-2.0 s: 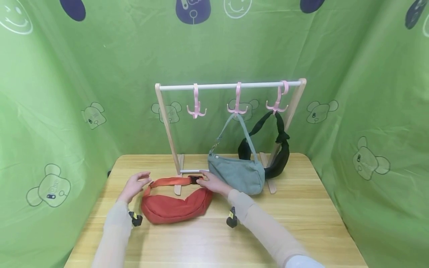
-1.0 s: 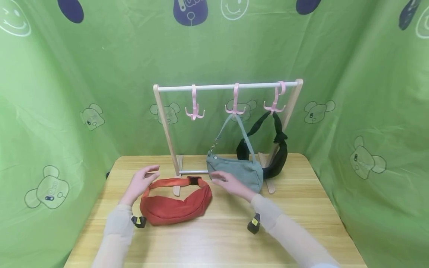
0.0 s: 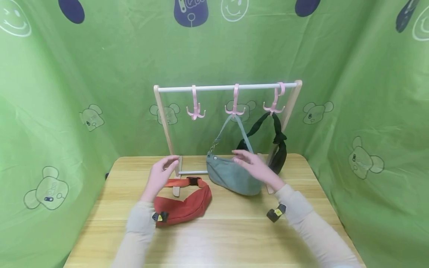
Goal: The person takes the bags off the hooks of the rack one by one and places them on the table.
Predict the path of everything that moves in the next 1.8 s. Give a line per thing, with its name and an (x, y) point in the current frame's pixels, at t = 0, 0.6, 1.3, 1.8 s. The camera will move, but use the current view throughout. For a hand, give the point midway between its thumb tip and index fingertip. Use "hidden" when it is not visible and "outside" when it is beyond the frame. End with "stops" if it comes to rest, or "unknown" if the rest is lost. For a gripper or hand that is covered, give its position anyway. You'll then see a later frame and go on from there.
left hand: (190, 158) (201, 146) (210, 136) (216, 135)
right hand: (244, 156) (251, 126) (253, 88) (247, 86)

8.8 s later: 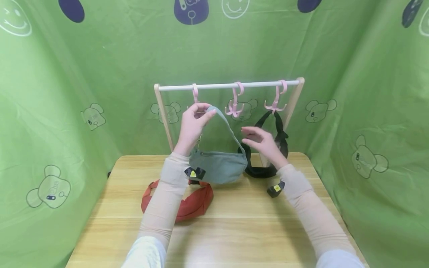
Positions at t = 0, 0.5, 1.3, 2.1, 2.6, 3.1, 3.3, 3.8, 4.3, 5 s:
gray-green shoulder bag: (219, 165) (219, 167) (220, 168) (228, 169) (230, 178) (231, 190) (232, 193) (237, 204) (235, 200) (236, 197)
left hand: (224, 110) (223, 111) (211, 117) (207, 127) (210, 138) (211, 151) (213, 155) (218, 158) (218, 158) (219, 153)
right hand: (253, 134) (245, 147) (254, 142) (262, 137) (266, 145) (267, 162) (269, 167) (270, 174) (268, 173) (263, 167)

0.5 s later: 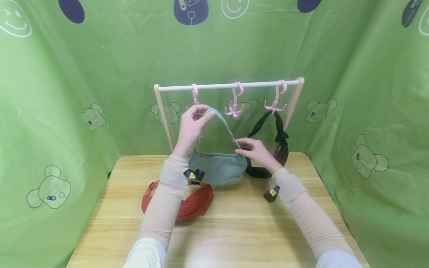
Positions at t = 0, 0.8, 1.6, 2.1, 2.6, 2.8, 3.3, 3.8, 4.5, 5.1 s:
gray-green shoulder bag: (219, 167) (220, 168) (228, 169) (230, 178) (231, 190) (232, 193) (237, 204) (235, 200) (237, 197) (237, 196)
left hand: (222, 111) (211, 118) (207, 127) (210, 138) (211, 151) (213, 155) (218, 158) stops
right hand: (245, 147) (254, 142) (262, 137) (266, 145) (267, 162) (269, 167) (270, 174) (268, 173) (263, 167) (257, 169)

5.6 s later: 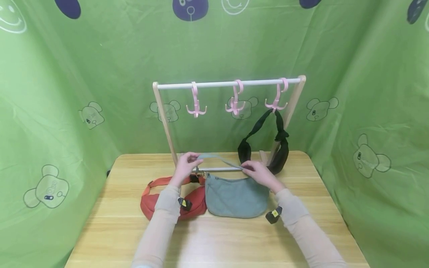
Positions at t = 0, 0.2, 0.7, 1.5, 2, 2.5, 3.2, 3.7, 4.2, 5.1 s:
left hand: (212, 157) (212, 160) (209, 163) (208, 165) (211, 163) (218, 161) (231, 152) (243, 146) (252, 140) (267, 132)
right hand: (251, 168) (250, 170) (247, 173) (250, 167) (263, 154) (275, 143) (295, 113) (300, 90) (297, 79) (292, 79)

